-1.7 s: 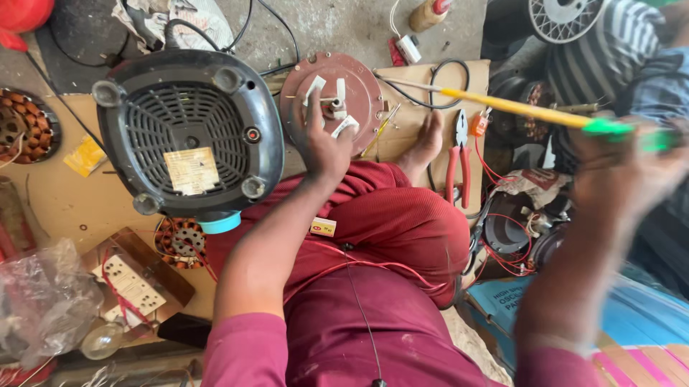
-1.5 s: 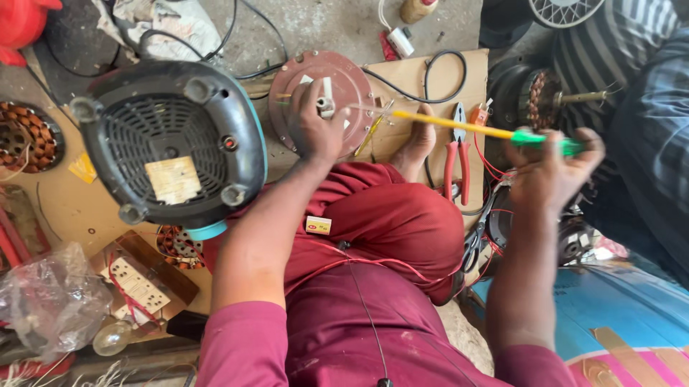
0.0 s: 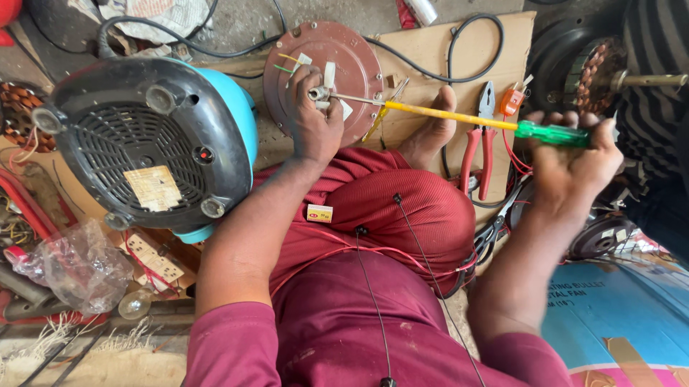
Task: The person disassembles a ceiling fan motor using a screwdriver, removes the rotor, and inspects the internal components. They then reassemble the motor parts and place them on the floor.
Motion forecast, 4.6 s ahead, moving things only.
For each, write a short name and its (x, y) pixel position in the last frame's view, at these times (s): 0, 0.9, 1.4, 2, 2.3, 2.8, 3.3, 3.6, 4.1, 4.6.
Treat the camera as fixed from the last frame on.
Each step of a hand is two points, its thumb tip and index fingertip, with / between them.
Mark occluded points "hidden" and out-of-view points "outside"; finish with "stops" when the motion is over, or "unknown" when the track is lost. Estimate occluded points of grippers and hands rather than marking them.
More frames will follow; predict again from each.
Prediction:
long screwdriver with green handle and yellow shaft: (468, 118) (475, 87) (459, 88) (468, 69) (460, 67) (465, 67) (471, 63) (475, 63) stops
left hand: (330, 97)/(317, 75) (336, 101)/(317, 79) (335, 96)/(314, 80) (337, 97)/(314, 80) (339, 96)/(315, 76) (342, 98)/(316, 79) (344, 100)/(317, 79) (345, 101)/(317, 78) (345, 111)/(325, 80) (345, 113)/(327, 84)
right hand: (613, 117)/(593, 122) (489, 84)/(502, 73) (474, 85)/(485, 73) (484, 62)/(491, 56) (475, 64)/(487, 48) (480, 57)/(487, 49) (482, 55)/(495, 42) (484, 56)/(499, 45) (485, 60)/(502, 43) (490, 58)/(504, 48)

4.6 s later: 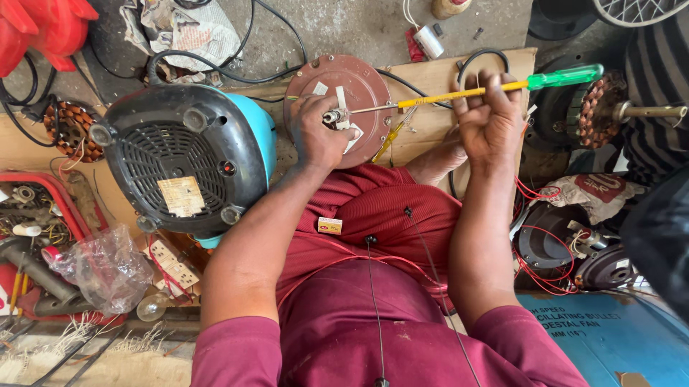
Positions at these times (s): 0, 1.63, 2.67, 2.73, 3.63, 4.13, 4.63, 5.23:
long screwdriver with green handle and yellow shaft: (479, 91) (565, 87) (624, 175) (556, 197) (266, 235) (422, 201) (536, 131) (511, 159)
round reddish-brown ceiling fan motor: (338, 111) (335, 110) (302, 157) (302, 157) (302, 157) (302, 157) (350, 100) (351, 113)
left hand: (355, 133)/(339, 107) (306, 116)/(281, 109) (297, 272)/(313, 262) (198, 290)/(217, 276) (210, 269)/(187, 271) (335, 199)/(338, 187) (325, 142)/(323, 136) (320, 141)/(315, 137)
right hand: (491, 86)/(504, 77) (610, 88)/(688, 48) (536, 176)/(625, 144) (557, 157)/(648, 123) (441, 166)/(485, 116) (416, 203)/(433, 164) (483, 122)/(495, 116) (461, 142)/(475, 132)

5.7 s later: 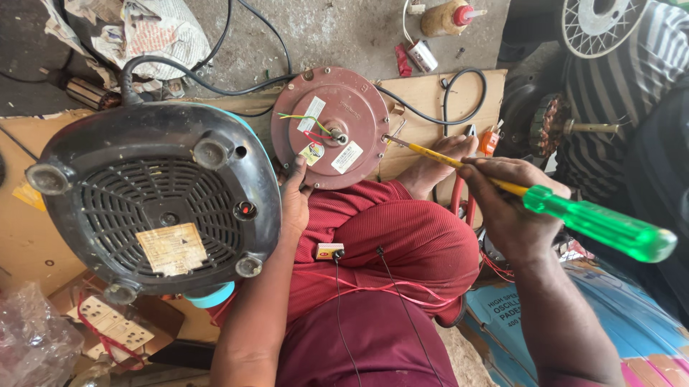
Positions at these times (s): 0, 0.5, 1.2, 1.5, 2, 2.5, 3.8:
long screwdriver with green handle and yellow shaft: (527, 192) (523, 177) (522, 171) (535, 126) (538, 129) (499, 135) (502, 106)
left hand: (301, 163)/(290, 153) (305, 163)/(294, 153) (306, 164)/(296, 155) (292, 158)/(290, 157) (287, 154)/(292, 163) stops
right hand: (465, 171)/(480, 164) (464, 163)/(476, 154) (466, 160)/(509, 128) (570, 141)/(655, 115) outside/(670, 142) (608, 96)/(573, 100) (480, 124)/(503, 94)

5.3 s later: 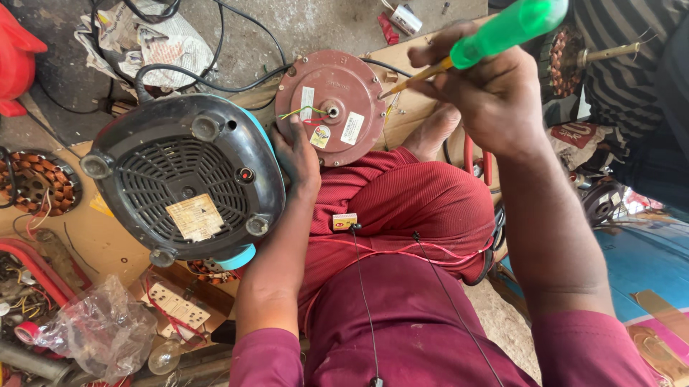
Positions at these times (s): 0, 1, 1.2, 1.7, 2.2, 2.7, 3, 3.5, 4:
long screwdriver with green handle and yellow shaft: (458, 57) (539, 88) (519, 86) (496, 75) (489, 79) (490, 61) (428, 94) (481, 35) (478, 44)
left hand: (293, 116)/(280, 113) (312, 139)/(297, 128) (300, 142)/(291, 129) (308, 144)/(296, 131) (295, 142)/(295, 130) (299, 140)/(303, 129) (297, 138)/(302, 130) stops
right hand: (432, 86)/(436, 48) (566, 88)/(617, 52) (538, 92)/(678, 41) (516, 74)/(616, 27) (503, 77)/(586, 39) outside (512, 25)/(480, 67) outside (453, 58)/(468, 36)

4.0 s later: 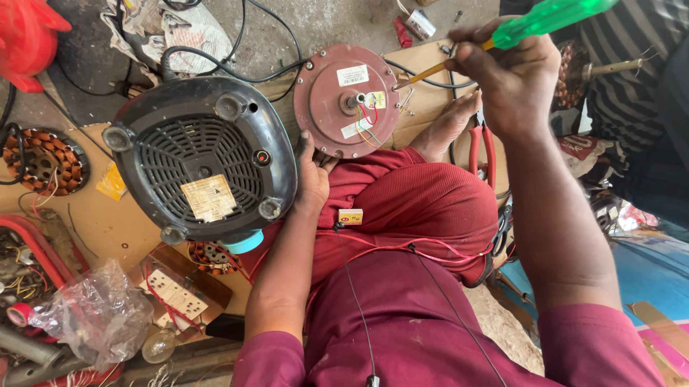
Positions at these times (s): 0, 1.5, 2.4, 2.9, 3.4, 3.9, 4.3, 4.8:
long screwdriver with green handle and yellow shaft: (493, 41) (477, 35) (482, 51) (561, 51) (519, 109) (508, 105) (472, 127) (491, 135)
left hand: (305, 134)/(309, 128) (301, 134)/(309, 128) (298, 133)/(311, 129) (340, 155)/(323, 147) (310, 137)/(304, 126) (311, 137)/(305, 127) (313, 137)/(308, 128) (310, 136)/(311, 129)
right hand: (469, 53)/(484, 34) (455, 57)/(464, 25) (440, 67)/(450, 46) (646, 41)/(605, 34) (539, 110)/(643, 73) (526, 108)/(611, 72) (484, 132)/(541, 104) (646, 131)/(579, 147)

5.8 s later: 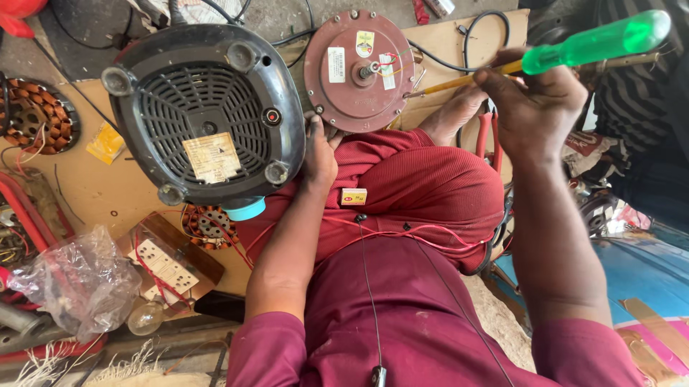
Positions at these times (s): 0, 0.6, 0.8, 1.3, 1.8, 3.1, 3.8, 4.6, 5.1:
long screwdriver with green handle and yellow shaft: (527, 63) (524, 78) (533, 63) (534, 75) (552, 69) (579, 93) (481, 146) (492, 138) (500, 132)
round reddish-brown ceiling fan motor: (358, 71) (353, 75) (354, 72) (361, 76) (361, 76) (361, 76) (361, 76) (361, 76) (379, 76)
left hand: (316, 118)/(317, 112) (315, 110)/(315, 106) (307, 115)/(309, 109) (395, 120)/(393, 116) (404, 114)/(400, 102) (395, 10)/(391, 8) (348, 6)/(342, 10) outside (315, 55)/(316, 68)
right hand: (482, 71)/(505, 49) (474, 86)/(489, 70) (493, 86)/(506, 58) (482, 86)/(506, 56) (498, 94)/(514, 73) (564, 100)/(558, 103) (472, 153)/(472, 160) (473, 84)/(466, 93) (440, 30)/(416, 57)

